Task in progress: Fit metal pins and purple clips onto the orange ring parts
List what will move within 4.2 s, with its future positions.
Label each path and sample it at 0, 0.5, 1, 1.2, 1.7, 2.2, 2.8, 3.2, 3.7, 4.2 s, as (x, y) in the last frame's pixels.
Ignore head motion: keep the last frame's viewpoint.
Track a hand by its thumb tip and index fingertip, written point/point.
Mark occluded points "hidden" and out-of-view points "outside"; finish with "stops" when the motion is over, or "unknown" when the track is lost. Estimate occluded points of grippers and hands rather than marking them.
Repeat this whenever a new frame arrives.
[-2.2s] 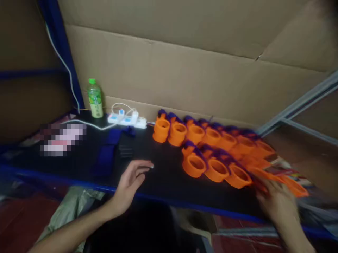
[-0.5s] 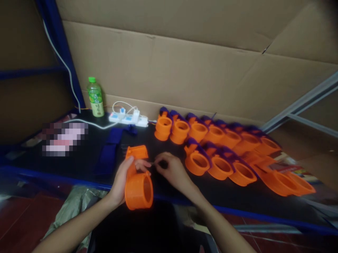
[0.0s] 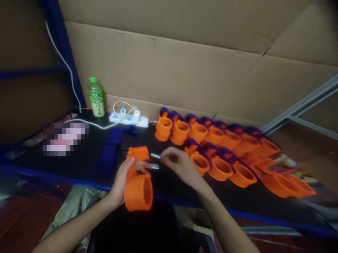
orange ring part: (138, 181) (139, 183) (142, 188) (142, 189) (144, 193) (144, 192) (148, 194) (149, 194) (148, 197) (146, 195)
flat metal pin: (156, 156) (156, 151) (157, 153) (156, 154) (161, 158) (159, 158) (153, 158) (150, 157) (151, 160) (146, 157)
left hand: (135, 155)/(147, 165) (138, 158)/(146, 170) (140, 161)/(147, 171) (140, 161)/(146, 176) (143, 165)/(149, 182) (144, 165)/(147, 183) (147, 166)/(148, 180) (149, 168)/(148, 182) (148, 168)/(151, 182) (145, 166)/(149, 166)
right hand: (161, 157)/(162, 159) (162, 152)/(162, 149) (163, 154)/(163, 154) (163, 156)/(161, 155) (165, 158)/(162, 156) (163, 159)/(162, 157) (157, 158)/(154, 154) (156, 158)/(150, 156) (142, 143)/(142, 145) (139, 157)/(136, 152)

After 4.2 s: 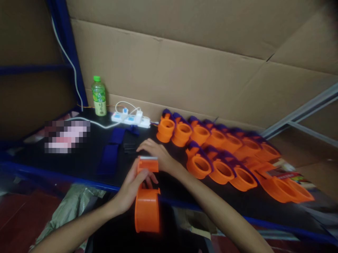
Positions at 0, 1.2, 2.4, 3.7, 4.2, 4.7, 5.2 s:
orange ring part: (148, 196) (139, 188) (137, 194) (136, 197) (143, 194) (140, 196) (144, 189)
flat metal pin: (148, 158) (136, 152) (141, 156) hidden hidden hidden hidden
small black roller: (132, 153) (138, 157) hidden hidden hidden hidden hidden
small purple clip: (135, 131) (136, 131) (146, 162) (143, 162) (142, 161) (135, 163) (134, 162)
flat purple cover clip: (117, 136) (117, 136) (117, 136) (117, 136) (117, 136) (122, 127) (154, 164)
left hand: (147, 167)/(151, 167) (134, 153)/(142, 169) (138, 156)/(142, 167) (138, 155)/(146, 176) (134, 154)/(145, 152) (134, 161)/(145, 155) (135, 158)/(143, 156)
right hand: (141, 157)/(138, 153) (139, 134)/(135, 130) (153, 168)/(147, 156) (150, 170)/(144, 158) (127, 126)/(131, 133) (126, 123)/(130, 128) (158, 167)/(162, 168)

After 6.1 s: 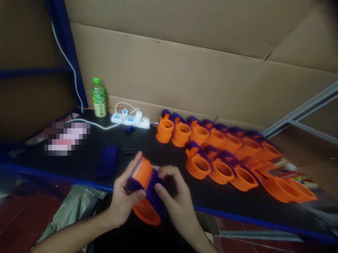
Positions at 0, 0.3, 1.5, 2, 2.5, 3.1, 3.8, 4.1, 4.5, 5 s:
orange ring part: (145, 192) (144, 194) hidden hidden (265, 185) stops
orange ring part: (278, 187) (278, 187) hidden hidden hidden (247, 176) (140, 183) (139, 184) (139, 182) (139, 186)
flat metal pin: (136, 169) (136, 186) hidden hidden hidden hidden hidden hidden hidden hidden
flat metal pin: hidden hidden hidden hidden hidden hidden (151, 167) (151, 166) (153, 167) (159, 156)
small purple clip: (134, 186) (134, 205) hidden hidden (251, 167) hidden hidden hidden hidden hidden
flat purple cover clip: (155, 193) (157, 208) hidden hidden (266, 175) stops
left hand: (142, 188)/(138, 157) (144, 220)/(140, 160) (143, 165)/(142, 153) (144, 165)/(145, 158) (145, 165)/(147, 158) (150, 174)/(154, 158) (139, 159)/(146, 158) (136, 155)/(146, 160) (135, 155)/(145, 159) (140, 158)/(146, 157)

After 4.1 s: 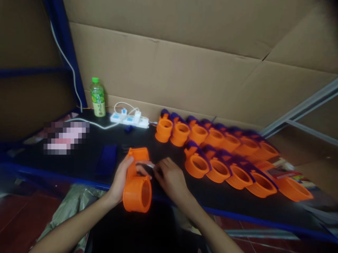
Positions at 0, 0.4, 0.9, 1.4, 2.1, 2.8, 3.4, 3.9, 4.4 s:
orange ring part: (137, 182) (138, 181) (138, 185) (140, 190) (142, 194) (138, 190) (141, 189) (134, 188) (135, 188)
flat metal pin: (150, 165) (152, 166) (157, 155) (161, 158) (147, 156) (145, 154) (142, 155) (136, 152) (136, 153)
small black roller: hidden hidden (128, 151) (128, 151) (128, 151) (136, 148) (142, 159) (137, 156) (137, 158)
left hand: (135, 154)/(145, 159) (134, 154)/(144, 159) (139, 157)/(145, 156) (144, 162)/(150, 163) (148, 165)/(153, 165) (142, 161)/(146, 160) (142, 161)/(144, 158) (133, 153)/(145, 166) (132, 153)/(141, 164)
right hand: (157, 168)/(156, 171) (159, 163)/(158, 166) (164, 156)/(164, 159) (169, 157)/(169, 161) (152, 151)/(153, 157) (144, 152)/(143, 147) (153, 162)/(150, 158) (139, 130)/(138, 129) (132, 127)/(134, 123)

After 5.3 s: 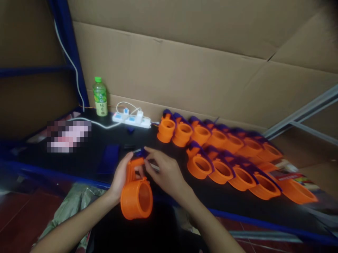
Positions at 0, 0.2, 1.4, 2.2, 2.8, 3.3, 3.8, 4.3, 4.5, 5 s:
orange ring part: (136, 189) (135, 193) (135, 198) (135, 210) (140, 200) (144, 182) (144, 180) (145, 181) (145, 182) (144, 185)
small purple clip: (142, 153) (148, 158) (143, 162) (133, 181) (133, 172) (129, 158) (131, 157) (131, 156) (131, 159) (135, 179)
flat purple cover clip: (109, 160) (109, 160) (109, 160) (109, 160) (123, 138) (147, 164) (145, 165) (146, 164) (146, 166) (154, 187)
left hand: (134, 152)/(141, 164) (137, 154)/(141, 166) (139, 155)/(146, 177) (131, 175)/(139, 168) (133, 170)/(134, 164) (132, 158)/(128, 158) (134, 158)/(129, 156) (135, 157)/(130, 157) (134, 159)/(129, 158) (141, 184)/(133, 163)
right hand: (147, 161)/(145, 160) (151, 165)/(148, 153) (149, 170)/(144, 158) (122, 147)/(128, 156) (129, 136)/(131, 139) (153, 173)/(155, 171) (152, 176)/(151, 172) (153, 175)/(153, 169) (152, 178)/(152, 171) (155, 171)/(153, 168)

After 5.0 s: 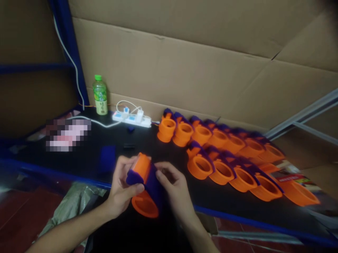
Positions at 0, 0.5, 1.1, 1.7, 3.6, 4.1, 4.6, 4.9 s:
orange ring part: (143, 184) (145, 185) (147, 185) (150, 189) (288, 189) (289, 192) stops
orange ring part: (299, 193) (299, 193) (299, 193) (299, 193) hidden (308, 196) (297, 163) (157, 177)
small purple clip: (134, 179) (138, 197) (140, 196) (142, 200) hidden hidden hidden hidden
flat purple cover clip: (153, 187) (158, 192) (160, 193) (161, 201) (287, 179) (289, 181) stops
left hand: (140, 184)/(132, 162) (146, 203)/(136, 173) (147, 205)/(137, 173) (150, 209)/(143, 175) (144, 161)/(148, 162) (145, 161)/(150, 164) (146, 164)/(151, 156) (142, 162)/(148, 153)
right hand: (154, 170)/(153, 168) (155, 172)/(155, 174) (156, 171)/(155, 170) (160, 176)/(158, 176) (279, 190)/(286, 183) (304, 190)/(303, 198) (277, 181)/(282, 174) (163, 207)/(160, 199)

